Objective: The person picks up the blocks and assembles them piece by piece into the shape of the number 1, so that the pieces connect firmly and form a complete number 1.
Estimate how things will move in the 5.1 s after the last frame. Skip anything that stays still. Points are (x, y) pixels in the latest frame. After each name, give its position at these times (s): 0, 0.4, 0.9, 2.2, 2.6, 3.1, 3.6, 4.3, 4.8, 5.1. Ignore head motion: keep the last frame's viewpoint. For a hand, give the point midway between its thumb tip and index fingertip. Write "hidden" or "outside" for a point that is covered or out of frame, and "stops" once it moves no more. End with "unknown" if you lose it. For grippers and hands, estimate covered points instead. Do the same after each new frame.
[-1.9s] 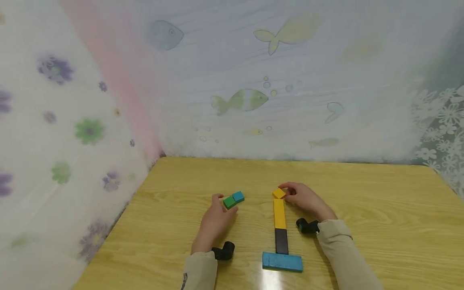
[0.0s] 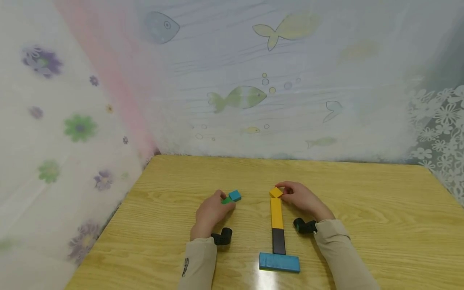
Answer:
small green square block: (227, 201) (225, 196) (233, 193) (258, 201) (259, 201) (261, 199) (264, 196) (266, 195) stops
left hand: (229, 201) (227, 197) (234, 193) (255, 200) (257, 201) (260, 200) (261, 200) stops

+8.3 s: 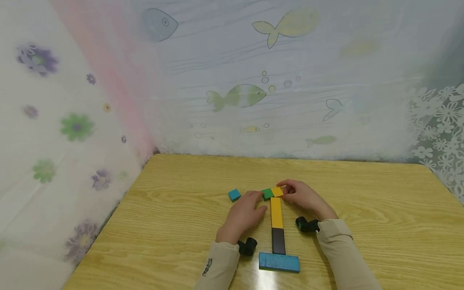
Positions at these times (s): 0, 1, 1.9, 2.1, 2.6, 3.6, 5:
small blue square block: (234, 194) (236, 193) (234, 195) (235, 195) (238, 197) (244, 199) (251, 204)
left hand: (263, 199) (241, 191) (231, 194) (232, 194) (235, 198) (242, 201) (247, 207)

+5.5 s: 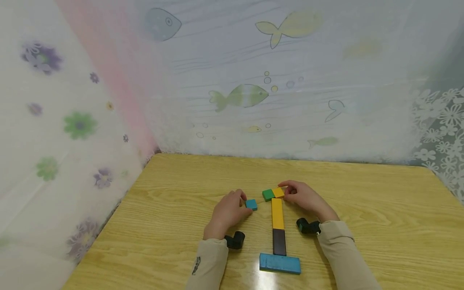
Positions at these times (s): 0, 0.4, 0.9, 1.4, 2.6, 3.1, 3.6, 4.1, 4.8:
small blue square block: (252, 205) (252, 205) (252, 204) (253, 205) (255, 206) (255, 204) (257, 201) (258, 199) (260, 199)
left hand: (247, 205) (247, 206) (248, 203) (253, 204) (254, 206) (253, 204) (253, 201) stops

